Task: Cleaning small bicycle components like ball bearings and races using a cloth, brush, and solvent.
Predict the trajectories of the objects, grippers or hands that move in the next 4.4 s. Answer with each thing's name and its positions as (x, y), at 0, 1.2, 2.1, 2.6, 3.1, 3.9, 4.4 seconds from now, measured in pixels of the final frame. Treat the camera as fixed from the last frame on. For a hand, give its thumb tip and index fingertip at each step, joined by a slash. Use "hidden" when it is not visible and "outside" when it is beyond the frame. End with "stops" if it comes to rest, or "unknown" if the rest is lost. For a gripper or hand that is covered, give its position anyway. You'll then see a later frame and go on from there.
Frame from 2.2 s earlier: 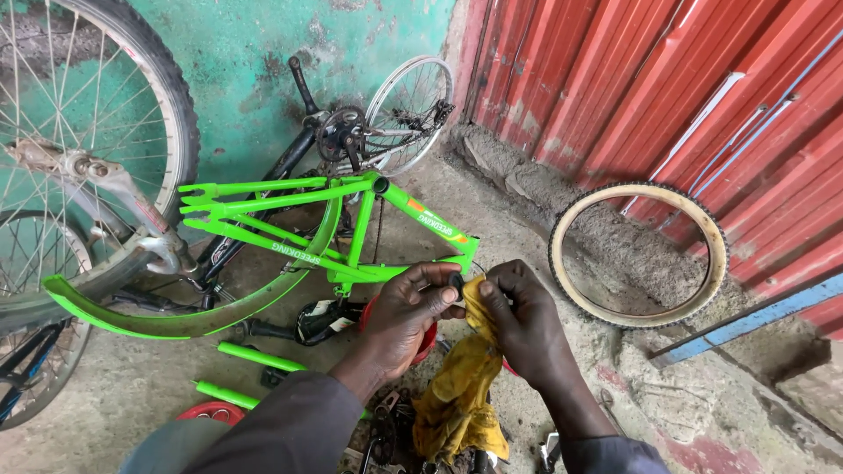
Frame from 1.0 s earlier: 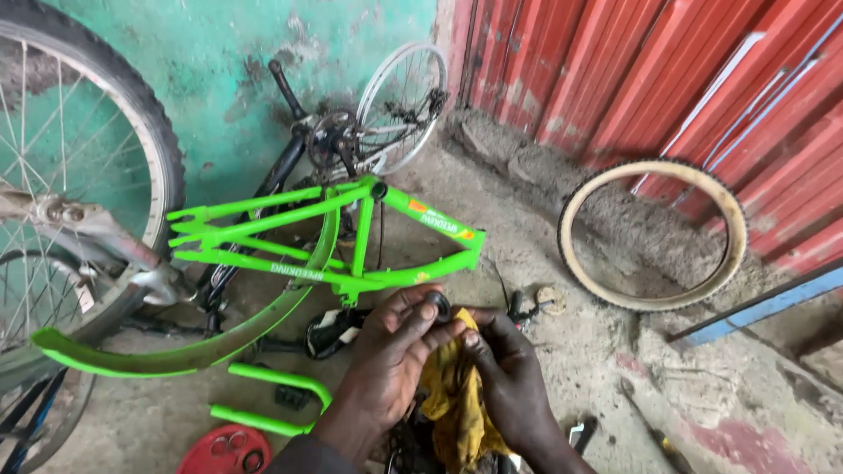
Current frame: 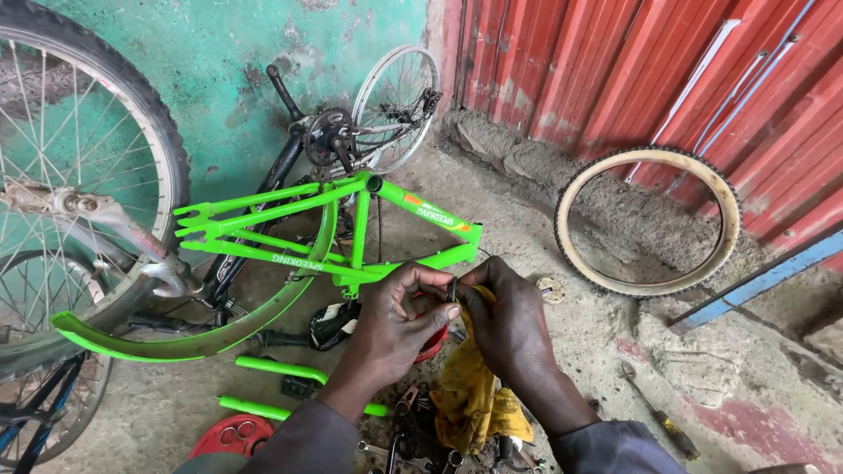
yellow cloth: (472, 382) (476, 374) (475, 381) (474, 378) (468, 370) (468, 368) (467, 359)
black ring-shaped bearing race: (453, 290) (471, 268) hidden hidden (462, 281) (453, 270) (446, 261)
left hand: (459, 310)/(452, 282) (472, 287)/(470, 261) (465, 278)/(475, 294) (465, 280)/(470, 275) (448, 262)/(466, 287) (442, 257)/(456, 269) (436, 253)/(448, 256)
right hand: (461, 291)/(462, 287) (482, 277)/(483, 274) (476, 283)/(481, 283) (476, 278)/(479, 278) (484, 264)/(484, 269) (474, 279)/(479, 272) (515, 252)/(516, 263)

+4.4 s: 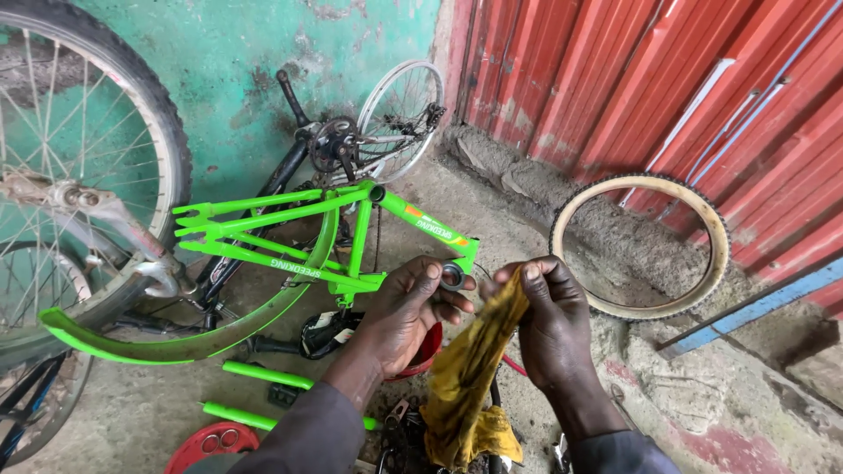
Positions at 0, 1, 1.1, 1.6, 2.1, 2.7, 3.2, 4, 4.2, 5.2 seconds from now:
yellow cloth: (470, 375) (465, 394) (464, 395) (465, 397) (460, 389) (465, 400) (470, 400) (461, 398) (460, 402) (474, 392)
black ring-shaped bearing race: (452, 275) (468, 287) (467, 288) (456, 280) (445, 272) (466, 278) (473, 286) hidden hidden (452, 272)
left hand: (442, 267)/(454, 270) (479, 308)/(481, 271) (477, 306)/(480, 270) (452, 284)/(462, 284) (445, 273)/(456, 253) (467, 288)/(468, 263) (469, 292)/(473, 272) (452, 284)/(462, 279) (452, 290)/(466, 280) (442, 275)/(460, 252)
right hand: (522, 269)/(523, 281) (480, 298)/(475, 297) (479, 298)/(476, 297) (466, 292)/(459, 289) (478, 287)/(477, 283) (477, 282)/(482, 281) (482, 280)/(486, 276) (465, 299)/(451, 288) (460, 304)/(449, 295) (483, 283)/(484, 277)

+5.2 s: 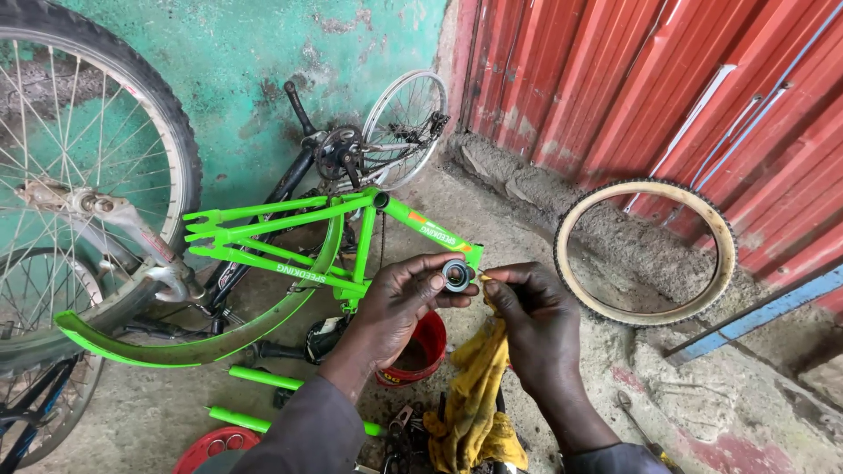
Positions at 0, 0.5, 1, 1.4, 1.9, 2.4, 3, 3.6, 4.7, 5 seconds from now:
yellow cloth: (478, 395) (474, 399) (468, 403) (476, 402) (474, 392) (475, 395) (477, 395) (466, 382) (466, 380) (476, 387)
left hand: (446, 278)/(464, 256) (448, 277)/(465, 264) (444, 278)/(461, 268) (432, 267)/(449, 250) (444, 278)/(462, 257) (454, 284)/(472, 265) (448, 282)/(470, 265) (452, 281)/(470, 267) (456, 292)/(462, 297) (474, 308)/(476, 302)
right hand: (487, 286)/(487, 281) (479, 287)/(481, 287) (471, 297)/(465, 291) (488, 297)/(488, 289) (489, 298)/(500, 277) (486, 289)/(485, 278) (487, 293)/(488, 284) (499, 280)/(494, 275) (471, 306)/(474, 308) (483, 296)/(487, 295)

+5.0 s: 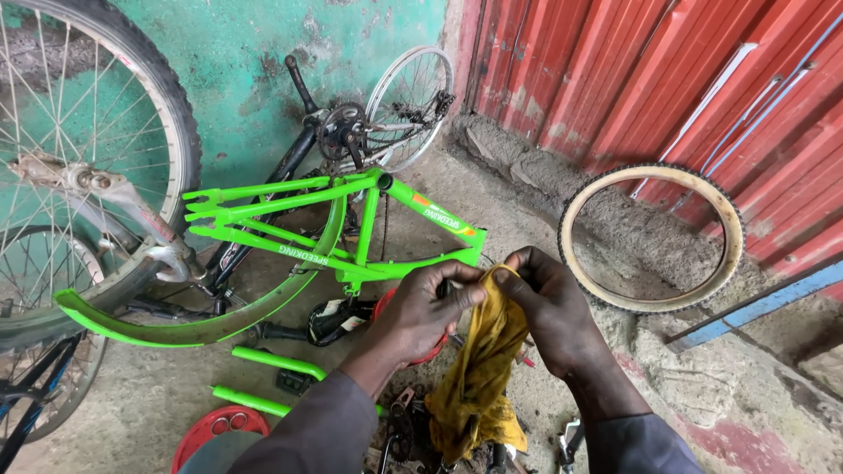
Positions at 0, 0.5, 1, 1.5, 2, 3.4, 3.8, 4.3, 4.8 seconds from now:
yellow cloth: (481, 369) (485, 359) (464, 373) (468, 370) (471, 369) (463, 371) (473, 370) (474, 377) (484, 376)
black ring-shaped bearing race: hidden hidden (437, 280) (436, 279) (433, 277) (443, 277) (444, 279) (446, 282) (460, 274)
left hand: (480, 290)/(482, 284) (478, 284)/(484, 286) (460, 278)/(466, 272) (465, 279)/(473, 270) (470, 276)/(473, 264) (472, 276)/(476, 273) (467, 277)/(467, 273) (480, 279)/(468, 277) (451, 284)/(466, 255)
right hand: (490, 278)/(494, 277) (505, 270)/(498, 261) (473, 296)/(481, 288) (477, 283)/(477, 266) (489, 273)/(491, 260) (488, 284)/(491, 277) (485, 284)/(487, 282) (489, 267)/(490, 278) (494, 272)/(497, 274)

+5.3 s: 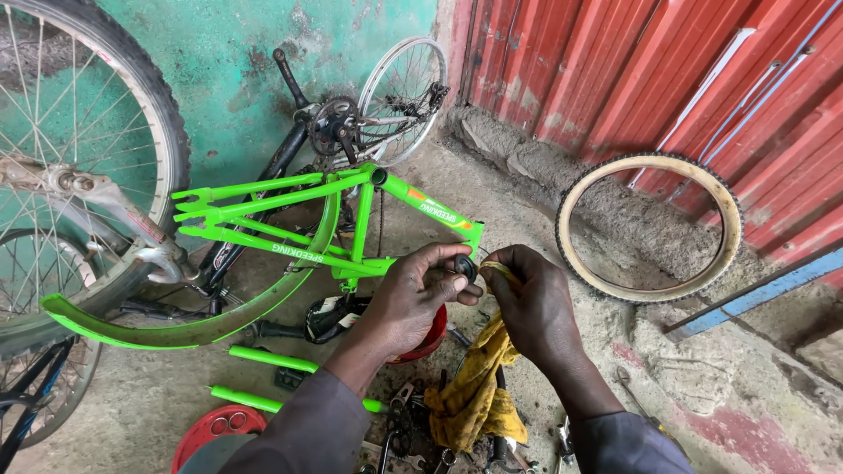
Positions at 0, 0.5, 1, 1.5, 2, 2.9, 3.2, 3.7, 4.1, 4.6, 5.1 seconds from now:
left hand: (463, 280)/(471, 250) (469, 284)/(475, 256) (472, 283)/(479, 246) (456, 260)/(464, 235) (468, 274)/(471, 239) (473, 283)/(473, 246) (467, 270)/(471, 232) (469, 271)/(472, 227) (471, 280)/(473, 240) (470, 281)/(470, 245) (469, 275)/(465, 239)
right hand: (486, 272)/(485, 271) (483, 280)/(480, 273) (490, 281)/(488, 274) (477, 279)/(479, 282) (480, 275)/(478, 276) (476, 285)/(476, 281) (461, 310)/(460, 301) (492, 279)/(490, 275) (481, 282)/(484, 279) (476, 284)/(474, 272) (473, 284)/(474, 269)

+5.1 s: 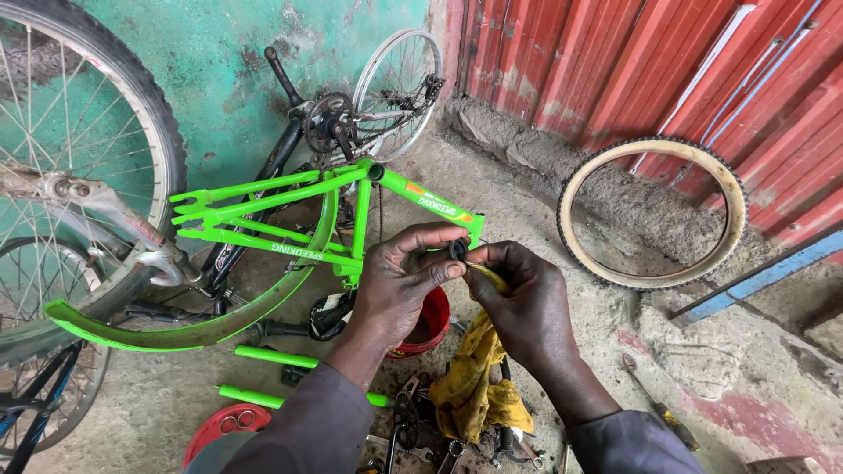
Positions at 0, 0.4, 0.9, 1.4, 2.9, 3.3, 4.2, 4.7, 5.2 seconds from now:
yellow cloth: (477, 382) (480, 392) (503, 370) (477, 387) (543, 337) stops
black ring-shaped bearing race: (458, 249) (446, 239) (426, 308) (263, 433) stops
small red bucket: (419, 323) (419, 323) (419, 323) (419, 323) (419, 323) (419, 323) (408, 305) (412, 301) (436, 296)
left hand: (463, 267)/(458, 231) (452, 261)/(448, 220) (428, 288)/(434, 290) (411, 382)/(411, 397) (451, 424)/(456, 422) (459, 393)/(461, 395) (415, 354)/(401, 355) (415, 359)/(407, 352) (432, 362)/(424, 360)
right hand: (467, 276)/(468, 260) (465, 299)/(465, 288) (531, 233)/(531, 236) (484, 410)/(493, 381) (545, 366)/(543, 369) (516, 370)/(517, 371) (436, 331)/(435, 350) (434, 337)/(439, 363) (420, 326)/(427, 330)

